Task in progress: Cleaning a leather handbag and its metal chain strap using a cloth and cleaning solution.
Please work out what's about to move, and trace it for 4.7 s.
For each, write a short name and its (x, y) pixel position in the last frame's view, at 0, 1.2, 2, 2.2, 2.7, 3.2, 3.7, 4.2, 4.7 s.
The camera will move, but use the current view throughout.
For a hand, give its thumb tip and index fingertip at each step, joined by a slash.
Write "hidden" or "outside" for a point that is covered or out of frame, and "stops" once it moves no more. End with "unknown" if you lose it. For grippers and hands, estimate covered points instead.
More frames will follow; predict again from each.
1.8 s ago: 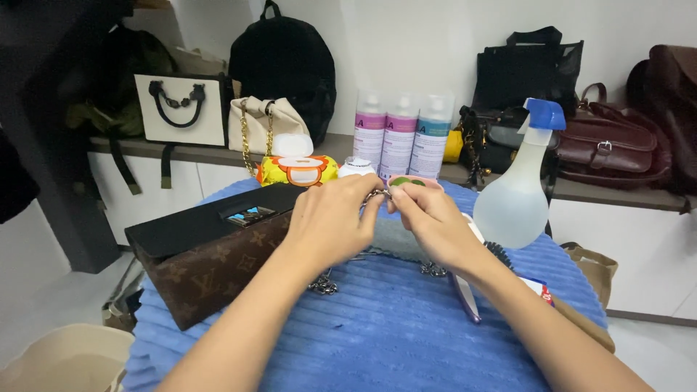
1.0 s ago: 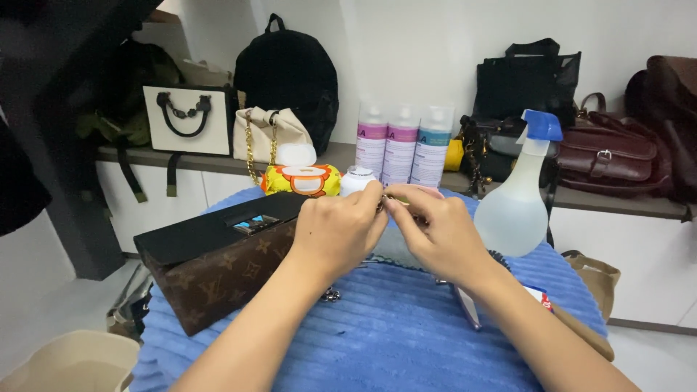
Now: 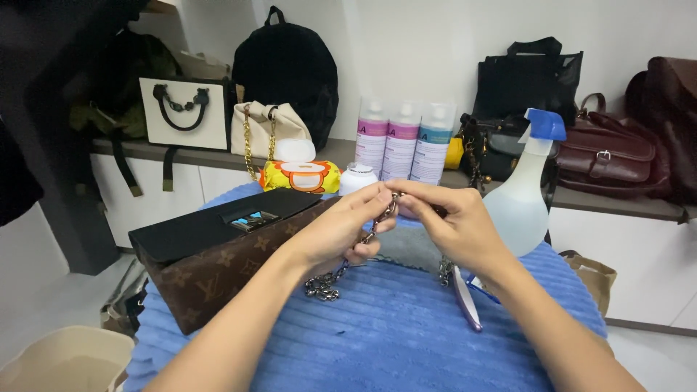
silver metal chain strap: (389, 209) (396, 191) (375, 214) (375, 211) (386, 197) (383, 208) (395, 193) (395, 191) (400, 189)
left hand: (389, 189)/(409, 191) (389, 175)/(401, 196) (367, 199)/(366, 215) (365, 191)/(359, 219) (378, 205)/(384, 206) (379, 191)/(385, 219) (391, 178)/(391, 208) (386, 180)/(400, 196) (389, 181)/(400, 193)
right hand: (399, 197)/(386, 182) (403, 194)/(396, 195) (386, 203)/(415, 239) (385, 200)/(411, 236) (398, 201)/(387, 196) (388, 202)/(378, 205) (400, 194)/(388, 199) (399, 197)/(394, 203) (402, 188)/(390, 194)

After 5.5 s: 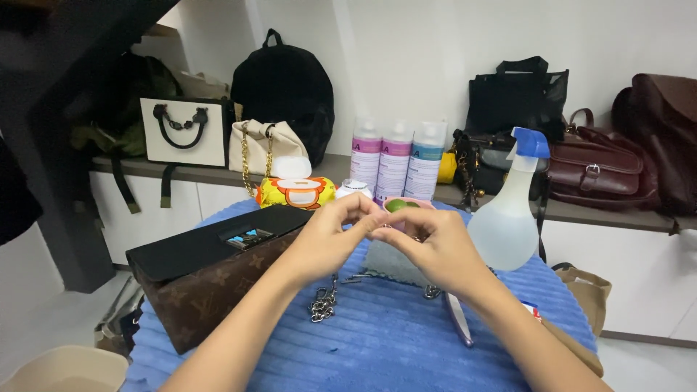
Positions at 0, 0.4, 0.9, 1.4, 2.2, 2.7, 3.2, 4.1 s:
left hand: (386, 214)/(386, 221) (377, 205)/(378, 235) (375, 213)/(374, 238) (374, 206)/(377, 230) (371, 215)/(368, 241) (372, 206)/(369, 232) (371, 204)/(374, 227) (374, 226)/(381, 222)
right hand: (376, 233)/(378, 229) (383, 226)/(368, 221) (387, 227)/(379, 228) (388, 226)/(389, 232) (385, 232)/(382, 229) (382, 231)/(370, 229) (388, 216)/(377, 227) (392, 225)/(379, 223)

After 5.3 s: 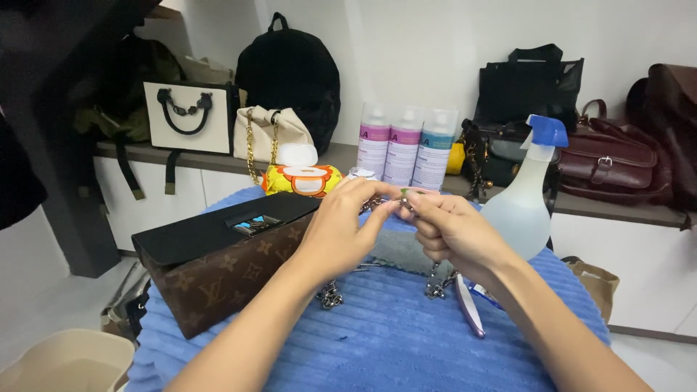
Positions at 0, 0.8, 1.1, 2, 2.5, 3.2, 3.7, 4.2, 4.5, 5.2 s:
silver metal chain strap: (399, 203) (397, 199) (392, 203) (390, 207) (396, 214) (397, 203) (398, 219) (386, 235) (415, 218) (441, 211)
left hand: (393, 203)/(399, 200) (388, 200)/(395, 188) (388, 208)/(398, 196) (394, 211)/(395, 205) (395, 210)/(396, 228) (379, 200)/(377, 225) (374, 180)/(382, 227) (385, 184)/(411, 236) (388, 200)/(398, 230) (381, 201)/(382, 238)
right hand: (405, 192)/(420, 220) (411, 206)/(390, 204) (410, 211)/(389, 207) (403, 203)/(395, 218) (405, 200)/(397, 223) (419, 192)/(420, 217) (424, 183)/(413, 233) (388, 199)/(403, 244) (428, 183)/(441, 209) (480, 173)/(501, 203)

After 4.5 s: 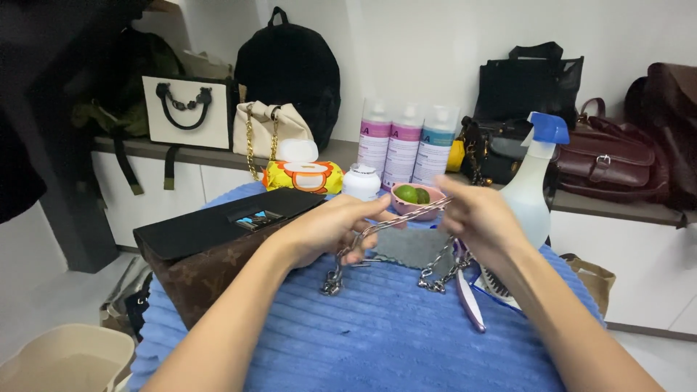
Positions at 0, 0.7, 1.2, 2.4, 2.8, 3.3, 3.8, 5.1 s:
silver metal chain strap: (419, 212) (445, 206) (414, 252) (438, 260) (444, 257) (453, 253) (408, 263) (433, 266)
left hand: (393, 194)/(401, 224) (386, 195)/(386, 233) (377, 183)/(376, 216) (387, 215)/(391, 211) (374, 200)/(372, 218) (367, 193)/(371, 189) (369, 185)/(378, 176) (390, 203)/(398, 200)
right hand: (432, 177)/(445, 204) (484, 168)/(506, 198) (414, 231)/(430, 253) (403, 210)/(387, 211) (433, 186)/(418, 182) (445, 183)/(433, 178) (406, 207)/(390, 233) (406, 194)/(407, 224)

